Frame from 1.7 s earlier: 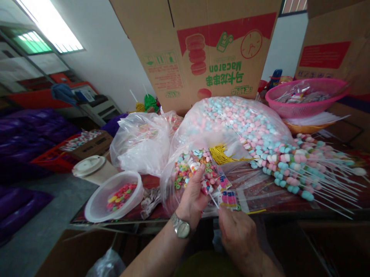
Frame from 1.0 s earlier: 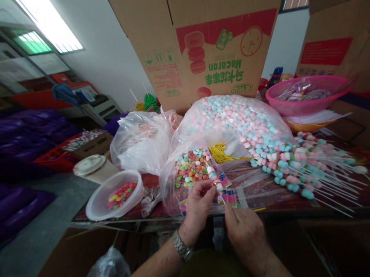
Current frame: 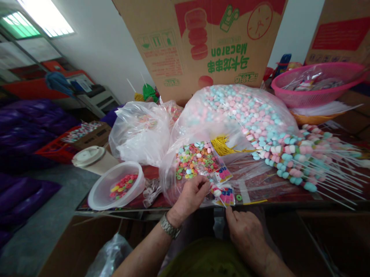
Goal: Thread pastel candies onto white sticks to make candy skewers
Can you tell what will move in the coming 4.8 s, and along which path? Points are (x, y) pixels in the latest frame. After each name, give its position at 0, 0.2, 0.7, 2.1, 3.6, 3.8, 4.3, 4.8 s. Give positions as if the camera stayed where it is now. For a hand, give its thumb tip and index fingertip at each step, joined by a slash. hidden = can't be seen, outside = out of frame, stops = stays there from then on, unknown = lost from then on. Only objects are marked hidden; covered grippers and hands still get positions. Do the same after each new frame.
pastel marshmallow skewer: (212, 185) (213, 189) (213, 190) (201, 171) (193, 219) (196, 208) (202, 187) (202, 185)
clear printed candy sleeve: (210, 182) (210, 183) (211, 184) (199, 169) (192, 222) (195, 211) (201, 189) (201, 188)
left hand: (212, 185)/(211, 192) (213, 192)/(215, 198) (213, 196)/(213, 202) (224, 186)/(236, 199) (220, 200)/(214, 207) (219, 214)/(219, 218) (207, 175)/(207, 177) (206, 174)/(207, 174)
right hand: (236, 219)/(227, 211) (235, 218)/(227, 210) (233, 219)/(225, 212) (225, 194)/(220, 197) (222, 202)/(211, 197) (222, 213)/(222, 220) (230, 144)/(230, 148) (214, 169)/(213, 175)

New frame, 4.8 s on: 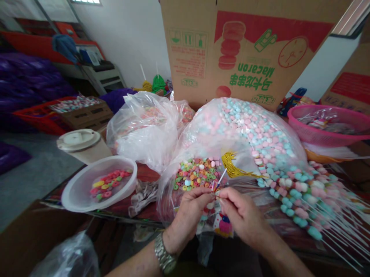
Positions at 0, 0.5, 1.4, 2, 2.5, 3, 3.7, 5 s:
pastel marshmallow skewer: (209, 209) (214, 225) (203, 234) (196, 214) (302, 246) hidden hidden hidden
clear printed candy sleeve: (207, 213) (212, 231) (200, 237) (196, 210) (302, 243) hidden hidden hidden
gold twist tie: (215, 194) (220, 205) (217, 216) (192, 240) hidden hidden hidden hidden
clear printed candy sleeve: hidden hidden hidden hidden hidden (210, 192) (239, 215) (231, 199)
left hand: (215, 196)/(215, 196) (222, 211)/(222, 216) (218, 215)/(210, 206) (198, 233)/(204, 245) (232, 223)/(225, 218) (211, 186)/(211, 188) (243, 220)/(241, 228) (230, 205)/(236, 201)
right hand: (226, 194)/(224, 201) (225, 210)/(225, 220) (223, 218)/(221, 230) (200, 235)/(200, 251) (297, 258)/(294, 242) (307, 252)/(302, 249) (254, 224)/(254, 230) (353, 250)/(339, 237)

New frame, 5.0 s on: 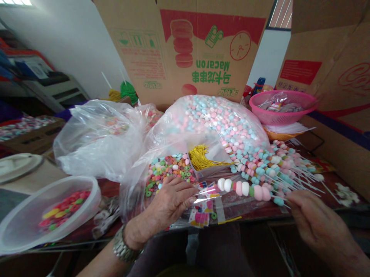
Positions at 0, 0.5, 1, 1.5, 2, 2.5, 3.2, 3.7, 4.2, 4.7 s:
pink and white marshmallow skewer: (246, 189) (242, 199) (242, 201) (228, 205) (197, 198) (187, 199) (187, 193) (186, 180) (192, 179) (193, 207)
clear printed candy sleeve: (195, 194) (193, 197) (197, 197) (202, 205) (186, 189) (181, 186) (183, 187) (186, 178) (192, 177) (192, 206)
left hand: (193, 200)/(202, 194) (191, 203)/(200, 195) (192, 198)/(198, 195) (200, 202)/(204, 202) (177, 167)/(184, 160) (179, 173)/(193, 177) (188, 173)/(195, 179) (198, 184)/(203, 203) (208, 220)/(212, 231) (195, 218)/(198, 203)
right hand: (291, 209)/(283, 202) (290, 220)/(282, 209) (289, 220)/(280, 215) (271, 216)/(266, 221) (223, 223)/(222, 237) (203, 233)/(195, 242) (203, 226)/(200, 238) (200, 223)/(199, 234) (210, 219)/(204, 224) (226, 218)/(234, 235)

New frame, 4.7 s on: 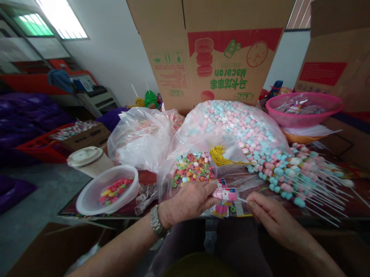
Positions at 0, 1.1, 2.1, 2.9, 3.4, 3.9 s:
pink and white marshmallow skewer: (217, 192) (205, 238) (193, 203) (197, 202) (202, 204) (207, 212)
clear printed candy sleeve: (216, 192) (202, 239) (192, 206) (197, 204) (201, 207) (206, 215)
gold twist tie: hidden hidden hidden (227, 142) (212, 187) (216, 194)
left hand: (220, 200)/(220, 191) (227, 219)/(223, 226) (201, 188)/(201, 193) (204, 184)/(204, 189) (207, 185)/(208, 190) (213, 194)/(213, 195)
right hand: (247, 203)/(254, 218) (230, 223)/(219, 216) (223, 157)/(224, 155) (226, 146)/(223, 149) (219, 189)/(216, 192) (218, 197)/(217, 192)

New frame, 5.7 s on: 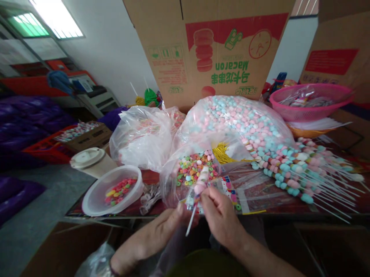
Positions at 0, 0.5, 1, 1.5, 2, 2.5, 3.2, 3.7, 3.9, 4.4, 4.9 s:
pink and white marshmallow skewer: (201, 183) (264, 202) hidden hidden hidden hidden hidden hidden hidden hidden hidden
clear printed candy sleeve: (202, 181) (264, 199) hidden hidden hidden hidden hidden hidden hidden hidden hidden
blue, white and pink marshmallow skewer: hidden hidden hidden hidden hidden (303, 168) (279, 193) (275, 200) (267, 203) (238, 197) (220, 194)
clear printed candy sleeve: hidden hidden (216, 182) (228, 197) (236, 194) (225, 185) (227, 193) (234, 196) (240, 200) (225, 190) (217, 188)
left hand: (174, 201)/(184, 221) (236, 217)/(232, 219) (217, 184)/(216, 188) (232, 202)/(230, 210) (235, 195)/(231, 205) (225, 189)/(230, 186) (228, 195)/(233, 196) (230, 197)/(238, 196) (239, 202)/(244, 199) (201, 170)/(191, 158) (219, 177)/(225, 174)
right hand: (199, 200)/(203, 216) (263, 215)/(264, 207) (294, 216)/(293, 204) (240, 205)/(241, 212) (291, 176)/(284, 190) (329, 178)/(317, 171) (320, 204)/(308, 187) (320, 207)/(304, 191) (313, 209)/(289, 198) (255, 212)/(253, 224) (232, 222)/(223, 236)

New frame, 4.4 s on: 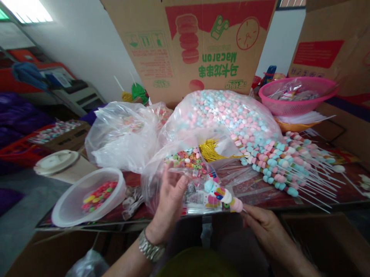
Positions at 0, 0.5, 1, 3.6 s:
blue, white and pink marshmallow skewer: (224, 196) (204, 196) (199, 179) (186, 196)
clear printed candy sleeve: (212, 189) (199, 190) (198, 177) (185, 198)
left hand: (182, 172)/(174, 158) (200, 179)/(210, 175) (216, 185)/(221, 201) (193, 188)/(193, 196)
right hand: (241, 212)/(239, 223) (215, 225)/(207, 238) (213, 212)/(212, 228) unknown

